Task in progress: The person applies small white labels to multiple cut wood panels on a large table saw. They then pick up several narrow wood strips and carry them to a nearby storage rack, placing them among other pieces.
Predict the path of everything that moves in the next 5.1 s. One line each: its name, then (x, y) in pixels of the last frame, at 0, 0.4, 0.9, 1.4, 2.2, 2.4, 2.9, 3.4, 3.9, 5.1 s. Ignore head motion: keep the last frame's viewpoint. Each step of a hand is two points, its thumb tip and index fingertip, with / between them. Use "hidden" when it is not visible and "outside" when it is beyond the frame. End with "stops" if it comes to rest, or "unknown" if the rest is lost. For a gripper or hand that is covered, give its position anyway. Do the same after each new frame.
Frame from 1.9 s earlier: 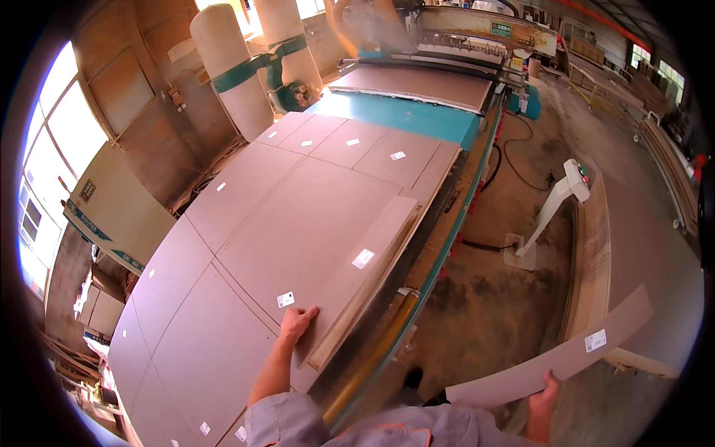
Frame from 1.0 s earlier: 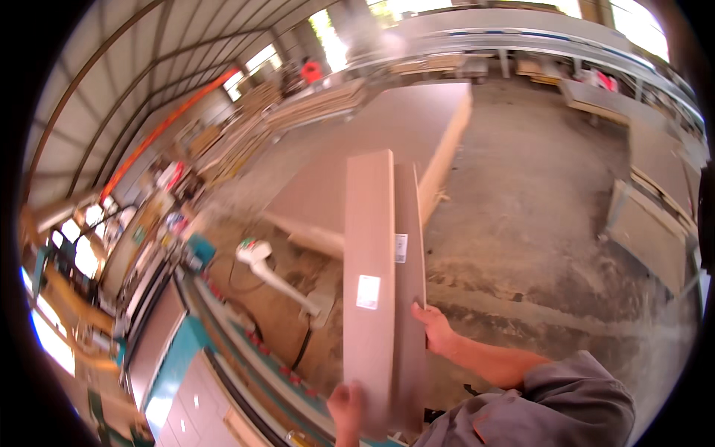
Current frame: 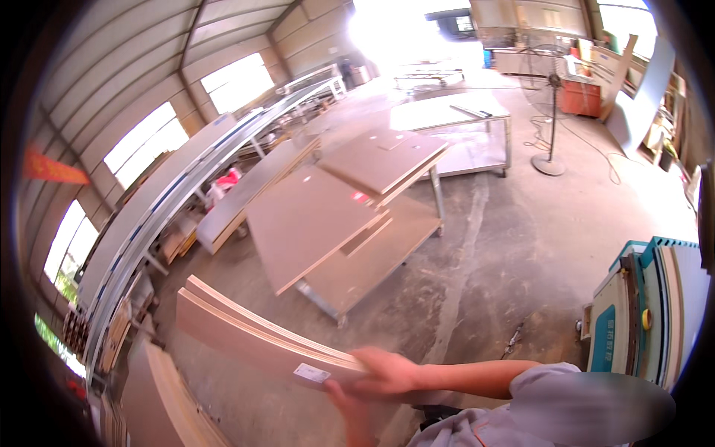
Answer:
narrow brown panel with white label: (285, 358) (388, 202) (406, 170) (409, 129) (442, 86) (442, 85) (424, 93) (407, 94) (403, 101) hidden
narrow brown panel with white label: (285, 336) (390, 218) hidden hidden hidden hidden hidden hidden hidden hidden
left hand: (323, 383)/(332, 359) (382, 239)/(393, 232) (409, 186)/(417, 185) (413, 142)/(417, 143) (438, 108)/(441, 111) (451, 109)/(453, 112) (431, 136)/(432, 140) (446, 139)/(447, 141) (458, 139)/(459, 141) (504, 93)/(498, 103)
right hand: (363, 385)/(355, 357) (470, 269)/(476, 260) (474, 199)/(472, 203) (470, 149)/(468, 158) (482, 107)/(478, 113) (475, 102)/(473, 108) (441, 116)/(440, 119) (414, 115)/(412, 117) (433, 133)/(432, 136) (459, 246)/(460, 252)

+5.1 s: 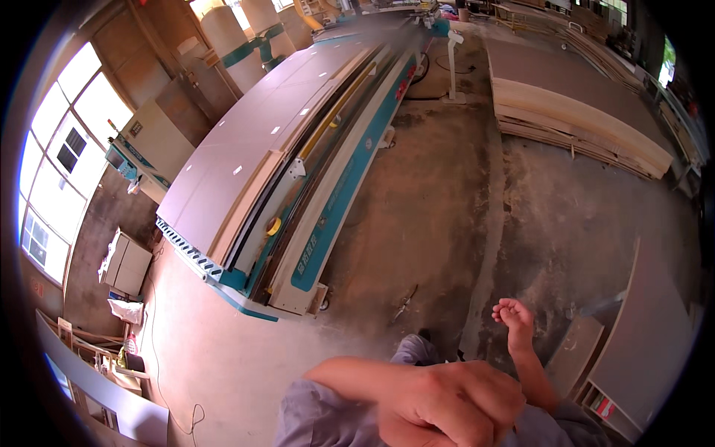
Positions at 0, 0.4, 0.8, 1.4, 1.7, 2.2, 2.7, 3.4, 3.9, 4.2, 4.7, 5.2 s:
long thin offcut with wide tabs: hidden hidden (329, 82) (329, 82) (331, 94) (340, 66) (367, 58) (332, 48) (291, 86) (272, 86) (283, 93) (295, 89)
left hand: outside (419, 75)/(430, 98) (412, 25)/(420, 33) (352, 84)/(345, 83) (347, 89)/(345, 90) (354, 64)/(353, 63) (370, 65)/(369, 65) (342, 58)/(341, 63) (317, 88)/(321, 90) (314, 89)/(319, 88) (326, 93)/(332, 95) (333, 90)/(337, 94)
right hand: (504, 311)/(501, 304) (478, 234)/(477, 232) (472, 165)/(471, 166) (439, 88)/(440, 89) (421, 80)/(422, 81) (377, 55)/(375, 59) (372, 43)/(370, 43) (338, 56)/(333, 56) (330, 87)/(319, 84) stops

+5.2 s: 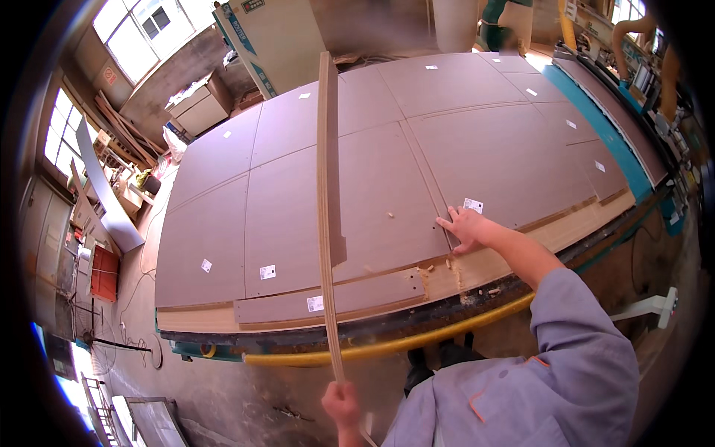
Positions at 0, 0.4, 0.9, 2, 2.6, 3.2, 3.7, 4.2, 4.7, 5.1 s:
long thin offcut with wide tabs: (327, 274) (348, 269) (323, 220) hidden hidden hidden hidden hidden hidden hidden
short thin offcut stick: (426, 179) (426, 176) (430, 172) hidden outside hidden hidden hidden hidden hidden
left hand: (349, 381)/(349, 389) (358, 379)/(358, 385) (339, 367)/(339, 376) outside unknown
right hand: (458, 249)/(443, 216) (454, 243)/(442, 218) (454, 224)/(459, 201) outside outside unknown

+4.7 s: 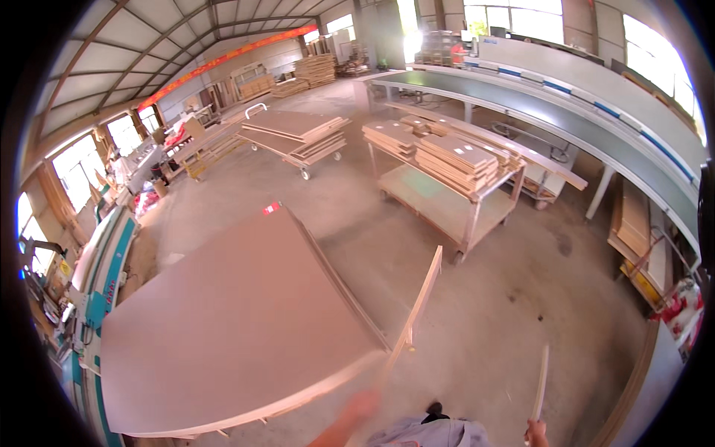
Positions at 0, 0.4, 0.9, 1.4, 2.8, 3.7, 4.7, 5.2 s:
long thin offcut with wide tabs: (407, 330) (383, 252) (348, 193) (320, 148) (352, 96) (338, 95) (315, 86) (312, 83)
short thin offcut stick: (541, 389) (482, 303) (426, 232) (372, 182) (376, 118) (383, 109) (345, 93) (332, 88)
left hand: (375, 397)/(377, 400) (381, 319)/(380, 321) (348, 232)/(350, 236) (314, 166)/(315, 168) (340, 101)/(340, 101) (333, 97)/(334, 98) (317, 88)/(317, 89) (313, 86)/(313, 87)
right hand: (526, 424)/(527, 428) (512, 348)/(515, 353) (444, 246)/(447, 249) (378, 191)/(381, 195) (375, 119)/(378, 123) (379, 111)/(380, 112) (350, 102)/(351, 103) (335, 90)/(336, 91)

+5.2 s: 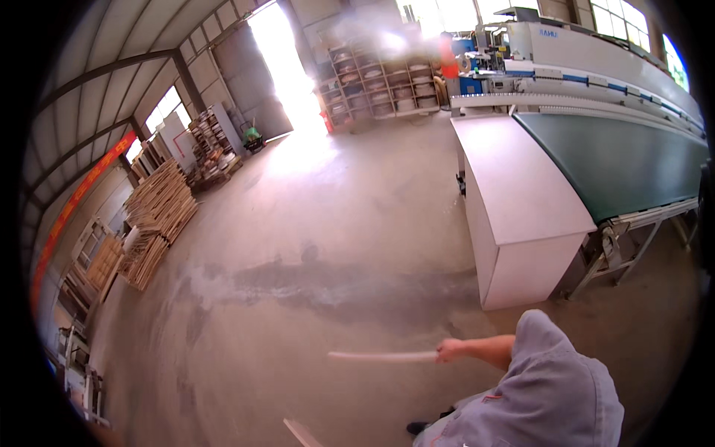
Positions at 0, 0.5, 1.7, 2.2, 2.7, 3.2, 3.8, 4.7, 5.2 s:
long thin offcut with wide tabs: (304, 435) (212, 365) (163, 326) (155, 317) (144, 312) (144, 312) (133, 308) (121, 306) (120, 304)
short thin offcut stick: (389, 356) hidden (243, 308) (193, 272) (191, 288) (169, 279) (158, 283) (132, 268) (125, 272)
left hand: outside (241, 398)/(246, 403) (174, 326)/(176, 328) (156, 326)/(158, 327) (145, 322)/(146, 322) (145, 320)/(146, 319) (133, 312)/(134, 312) (124, 305)/(124, 305) (122, 304)/(122, 304)
right hand: (437, 362)/(444, 362) (404, 375)/(408, 375) (227, 298)/(229, 298) (183, 271)/(184, 274) (180, 278)/(180, 278) (159, 271)/(160, 272) (147, 271)/(147, 271) (123, 260)/(125, 262) (128, 280)/(130, 280)

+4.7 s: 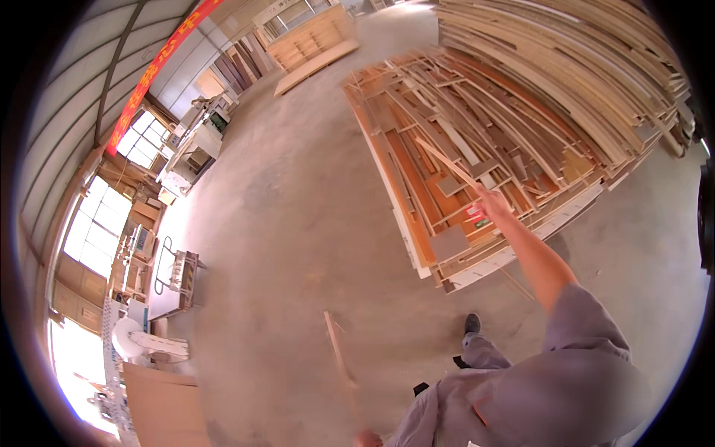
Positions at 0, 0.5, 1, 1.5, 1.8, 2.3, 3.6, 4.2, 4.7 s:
long thin offcut with wide tabs: (345, 374) (335, 329) (330, 255) (356, 242) (348, 241) (376, 242) (356, 194) (401, 126) (400, 131)
short thin offcut stick: (450, 168) (410, 154) stops
left hand: (369, 421)/(372, 422) (356, 388)/(359, 390) (317, 312)/(318, 318) (323, 278)/(319, 286) (316, 288)/(314, 297) (340, 282)/(336, 288) (354, 176)/(352, 173) (354, 137)/(364, 128) (310, 283)/(314, 281)
right hand: (481, 189)/(483, 205) (444, 306)/(451, 305) (429, 254)/(433, 250) (430, 262)/(435, 258) (435, 274)/(438, 272) (451, 266)/(453, 263) (451, 297)/(467, 268) (423, 192)/(443, 175) (424, 234)/(444, 230)

